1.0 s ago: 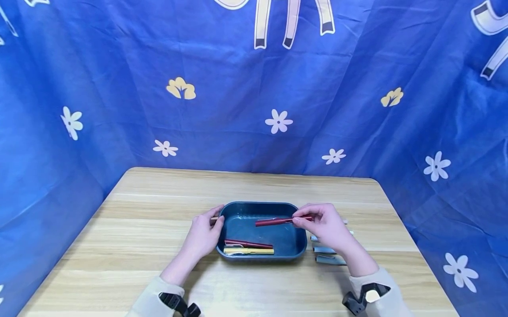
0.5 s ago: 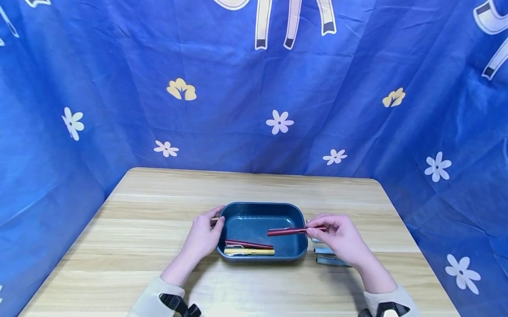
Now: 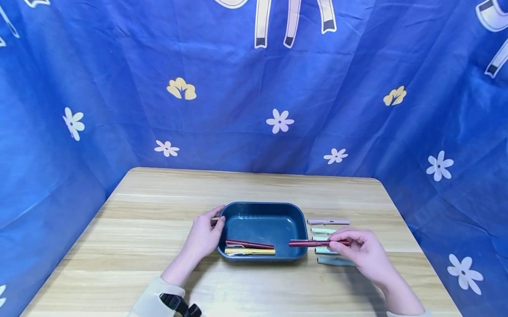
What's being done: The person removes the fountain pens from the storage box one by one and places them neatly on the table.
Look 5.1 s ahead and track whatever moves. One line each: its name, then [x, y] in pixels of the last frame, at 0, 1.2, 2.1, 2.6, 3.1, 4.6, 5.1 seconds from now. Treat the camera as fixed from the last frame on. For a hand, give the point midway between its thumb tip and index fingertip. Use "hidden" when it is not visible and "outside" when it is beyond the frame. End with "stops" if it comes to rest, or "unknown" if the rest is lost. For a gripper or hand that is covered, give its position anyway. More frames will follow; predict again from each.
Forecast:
dark red fountain pen: [319, 243] [350, 273] [350, 277] [350, 279] [349, 279] [357, 279] [357, 279]
right hand: [318, 245] [347, 275] [345, 282] [344, 283] [346, 281] [315, 240] [287, 232]

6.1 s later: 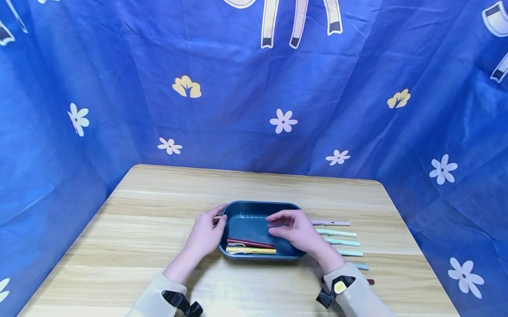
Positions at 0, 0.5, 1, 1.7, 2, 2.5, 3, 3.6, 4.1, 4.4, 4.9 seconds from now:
dark red fountain pen: [252, 244] [252, 244] [250, 243] [251, 244] [249, 241] [250, 233] [254, 230] [265, 224] [285, 219] [298, 220] [316, 223]
right hand: [254, 226] [243, 235] [239, 240] [239, 244] [238, 239] [241, 231] [246, 228] [259, 222] [280, 217] [293, 218] [314, 224]

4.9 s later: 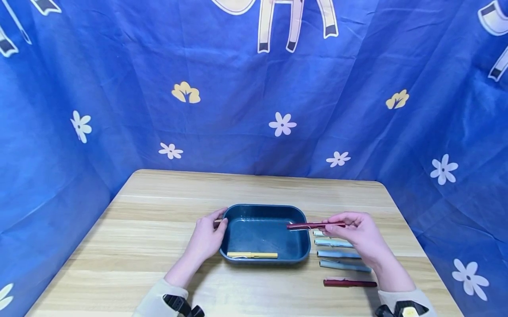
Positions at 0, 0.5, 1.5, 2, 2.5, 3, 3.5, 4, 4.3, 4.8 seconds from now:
dark red fountain pen: [316, 225] [336, 237] [354, 276] [354, 289] [354, 290] [352, 291] [352, 290] [352, 291] [371, 291] [371, 291]
right hand: [314, 226] [334, 239] [353, 278] [354, 292] [352, 293] [350, 294] [347, 293] [343, 293] [343, 284] [316, 258]

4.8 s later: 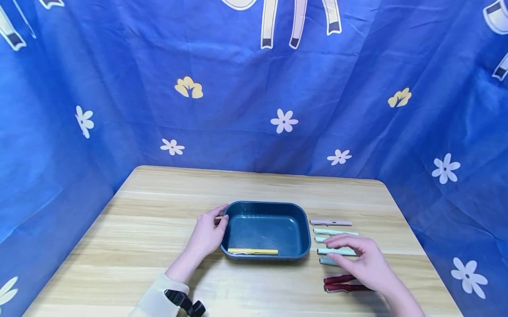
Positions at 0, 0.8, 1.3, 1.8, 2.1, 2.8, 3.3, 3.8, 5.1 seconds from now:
yellow fountain pen: [253, 251] [253, 251] [253, 251] [253, 251] [253, 251] [254, 253] [254, 250] [256, 239] [271, 229]
right hand: [316, 254] [283, 233] [263, 234] [251, 239] [246, 244] [247, 251] [245, 251] [247, 238] [265, 230]

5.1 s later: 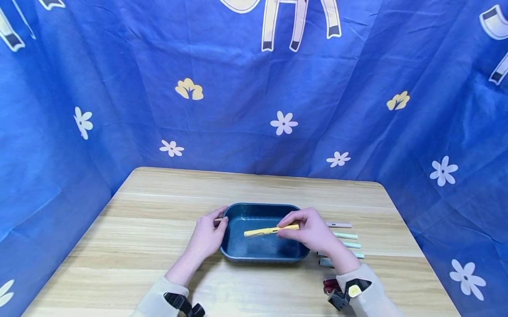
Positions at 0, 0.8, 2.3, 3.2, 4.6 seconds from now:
yellow fountain pen: [271, 231] [295, 236] [352, 276] [355, 303] [351, 302]
right hand: [265, 232] [290, 240] [351, 281] [354, 306] unknown

